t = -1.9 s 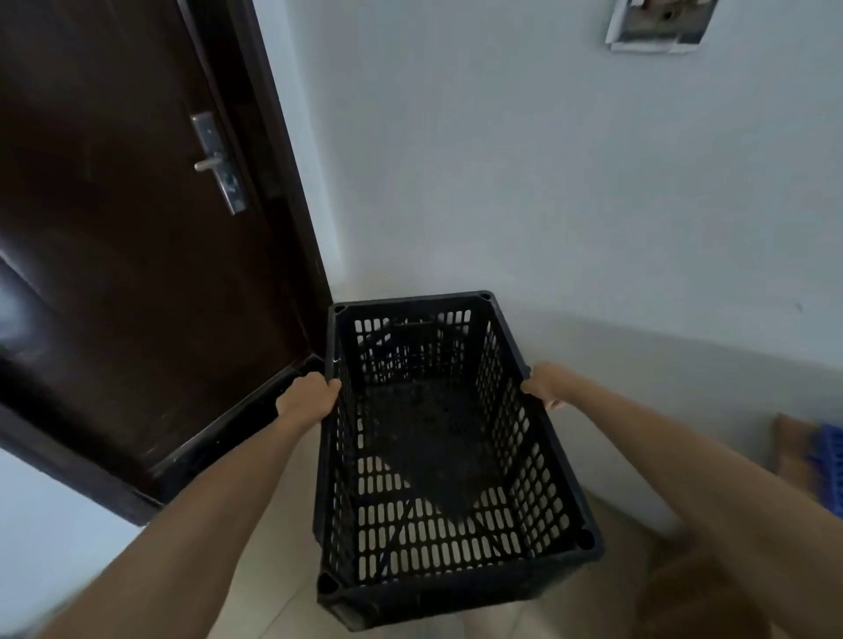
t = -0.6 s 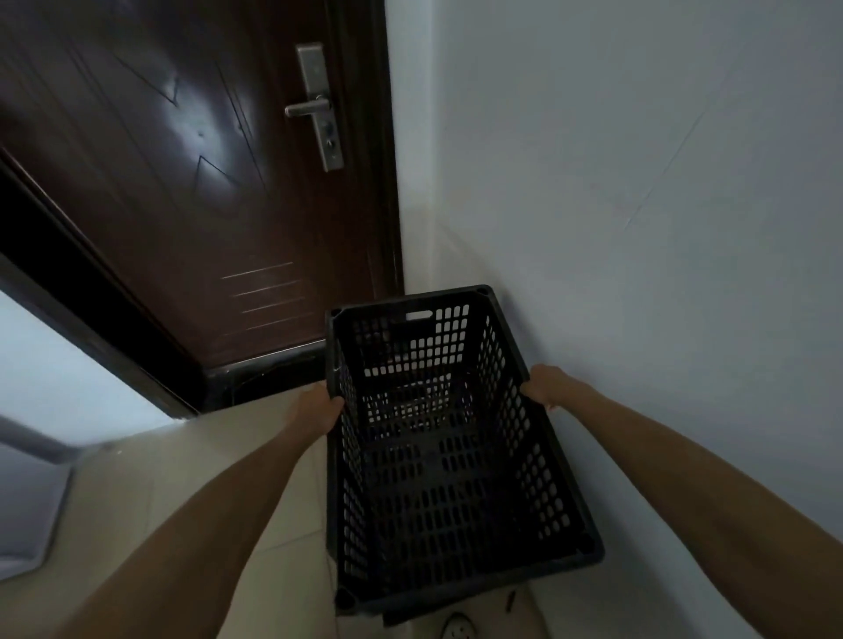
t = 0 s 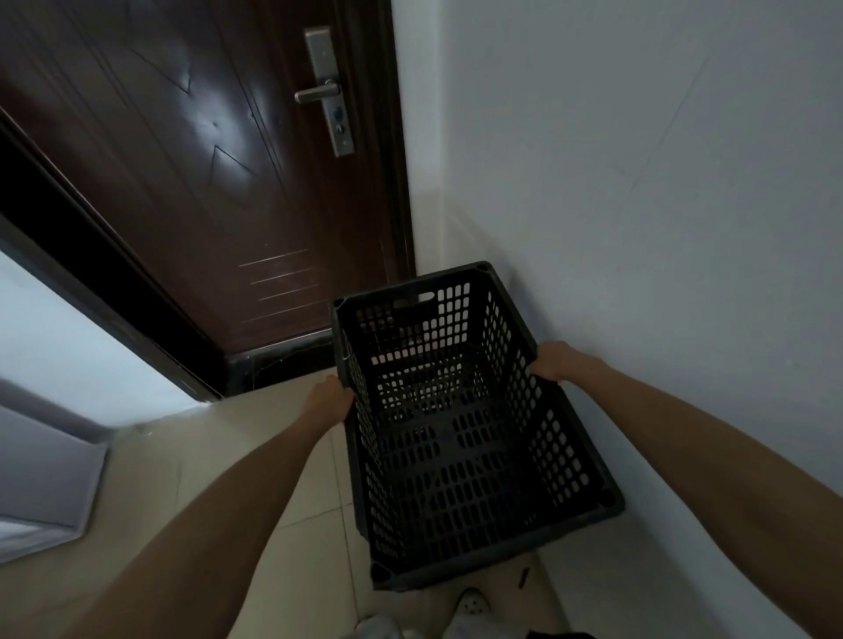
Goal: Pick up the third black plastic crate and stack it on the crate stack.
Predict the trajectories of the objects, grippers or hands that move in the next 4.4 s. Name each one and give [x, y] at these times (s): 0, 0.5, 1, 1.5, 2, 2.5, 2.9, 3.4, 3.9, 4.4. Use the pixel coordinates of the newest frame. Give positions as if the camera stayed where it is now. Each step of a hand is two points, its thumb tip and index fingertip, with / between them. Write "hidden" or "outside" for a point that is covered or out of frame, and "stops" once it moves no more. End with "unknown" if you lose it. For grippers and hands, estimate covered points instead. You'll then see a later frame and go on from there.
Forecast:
black plastic crate: [454, 428] [442, 416] stops
left hand: [345, 390]/[337, 399] [356, 397]/[343, 358] [441, 548]/[425, 556] [435, 582]/[407, 562] [445, 566]/[441, 534] [414, 510]/[424, 479] [332, 401]/[339, 369] [369, 332]/[382, 307] [376, 338]/[396, 320] [389, 308]/[400, 267]
right hand: [531, 366]/[536, 377] [501, 415]/[504, 374] [473, 510]/[478, 511] [463, 507]/[468, 502] [473, 499]/[471, 497] [463, 481]/[464, 457] [366, 427]/[379, 398] [330, 384]/[367, 356] [329, 379]/[363, 356] [400, 332]/[421, 293]

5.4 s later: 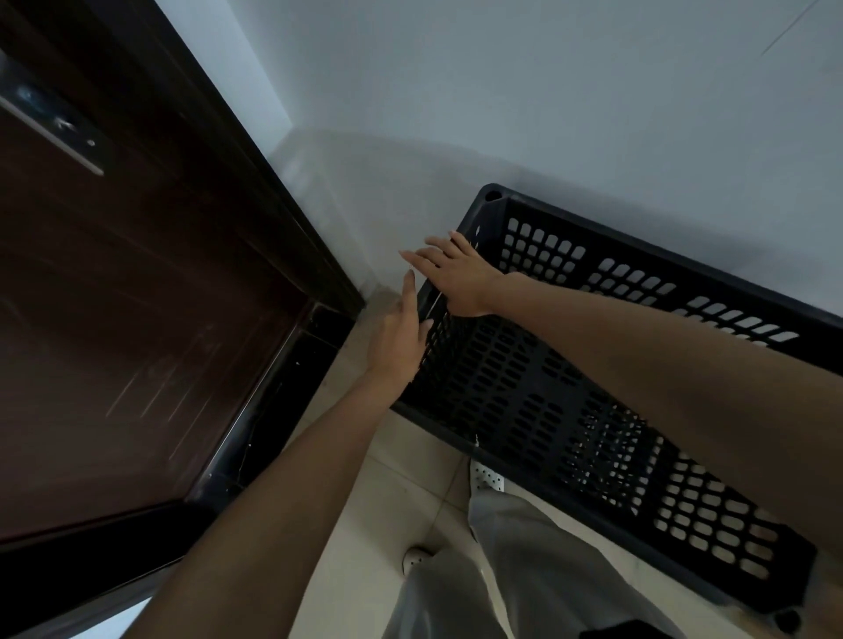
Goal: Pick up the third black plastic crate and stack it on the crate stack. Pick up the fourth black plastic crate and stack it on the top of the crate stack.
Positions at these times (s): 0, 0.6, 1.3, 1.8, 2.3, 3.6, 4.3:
left hand: [429, 318]/[405, 270] [433, 322]/[416, 287] [167, 558]/[152, 529] outside outside outside outside
right hand: [448, 293]/[406, 246] [446, 287]/[404, 250] [210, 457]/[208, 451] outside outside outside outside

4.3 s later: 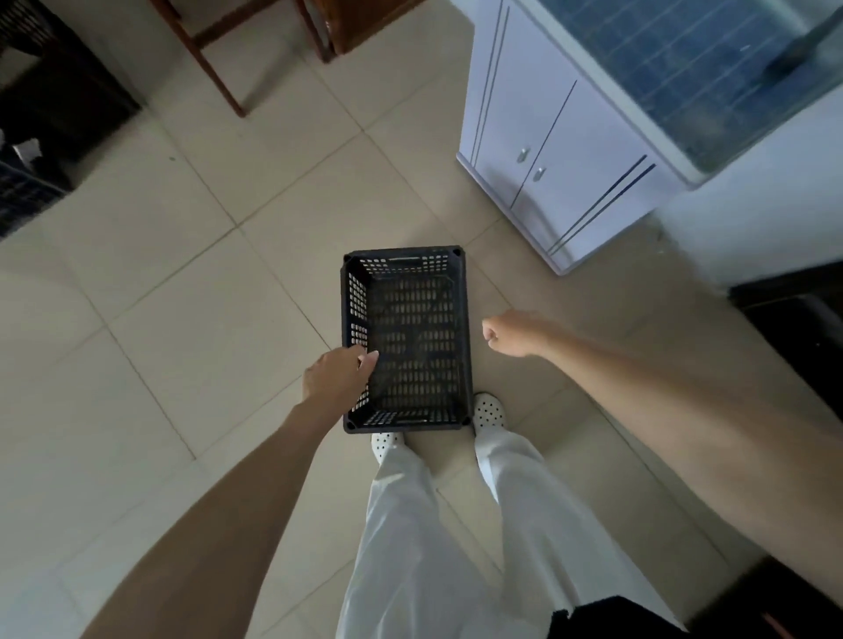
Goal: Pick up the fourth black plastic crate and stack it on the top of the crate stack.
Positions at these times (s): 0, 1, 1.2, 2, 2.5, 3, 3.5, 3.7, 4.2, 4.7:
black plastic crate: [406, 339] [407, 337] [409, 335] [397, 344] [459, 345] [663, 472] outside outside hidden hidden
left hand: [372, 349]/[364, 359] [338, 365]/[332, 347] [355, 358]/[344, 342] [324, 308]/[307, 309] [376, 264]/[352, 275] [699, 358]/[651, 355] outside unknown
right hand: [496, 334]/[494, 341] [459, 363]/[467, 359] [455, 352]/[472, 342] [474, 337]/[472, 344] [590, 364]/[591, 371] outside outside unknown

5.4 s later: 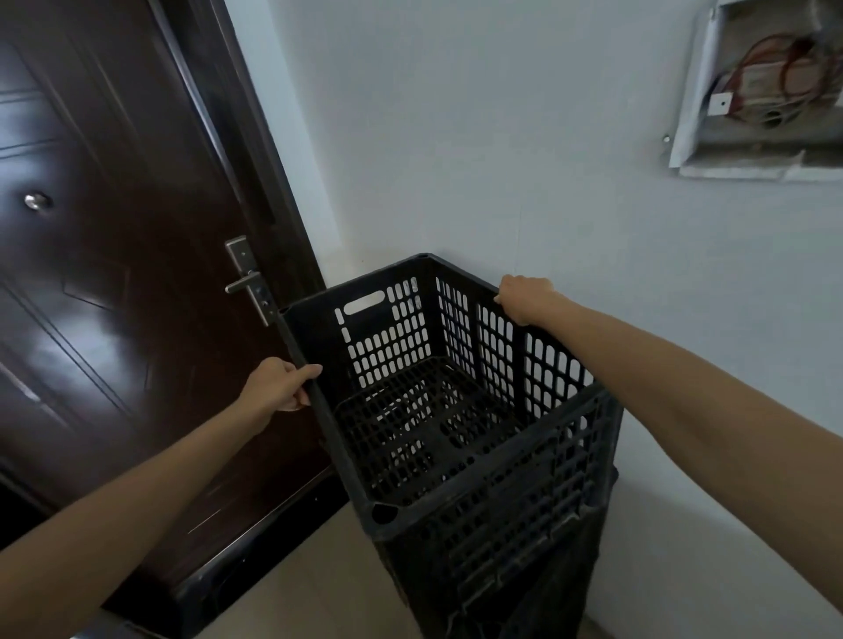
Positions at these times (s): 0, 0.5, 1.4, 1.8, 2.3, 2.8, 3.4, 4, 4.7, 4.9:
black plastic crate: [448, 428] [449, 423] [427, 410] [414, 407] [424, 408] [427, 403] [421, 405] [440, 412] stops
left hand: [317, 369]/[310, 395] [335, 376]/[327, 399] [342, 385]/[346, 393] [332, 398]/[355, 402] [347, 408]/[369, 406] [391, 399]/[414, 404] [387, 403]/[421, 395] [538, 483]/[543, 463] [499, 443]/[510, 423] [416, 401]/[427, 407]
right hand: [508, 297]/[514, 290] [510, 294]/[511, 287] [338, 461]/[358, 392] [367, 458]/[378, 395] [391, 466]/[397, 432] [391, 455]/[427, 449] [368, 463]/[422, 421] [545, 382]/[539, 355] [508, 383]/[523, 364] [447, 367]/[456, 344]

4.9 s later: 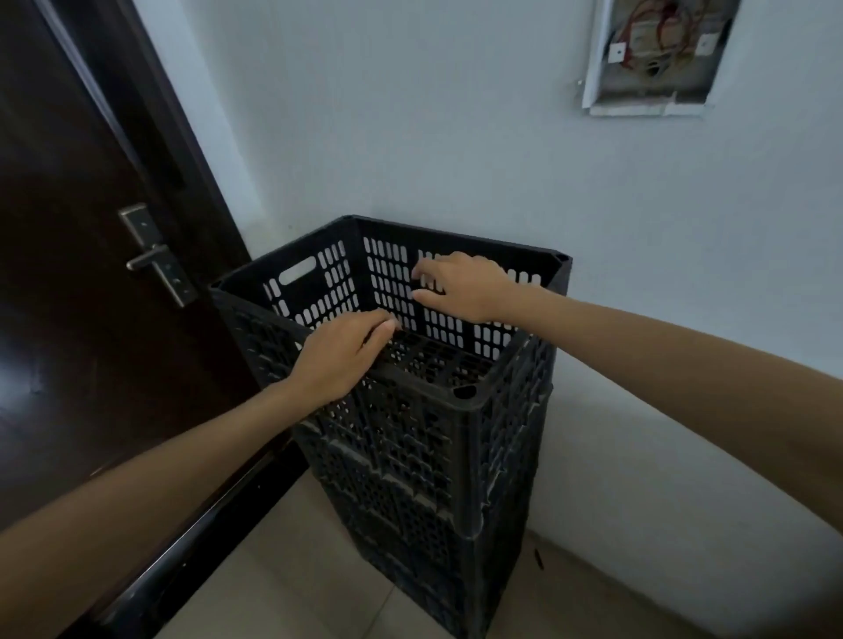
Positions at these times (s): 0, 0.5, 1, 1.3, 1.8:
left hand: [393, 319]/[401, 328] [251, 288]/[249, 264] [288, 276]/[289, 238] [291, 275]/[298, 234] [291, 278]/[296, 236]
right hand: [414, 292]/[417, 274] [301, 289]/[281, 241] [317, 266]/[298, 224] [323, 269]/[301, 225] [310, 270]/[300, 222]

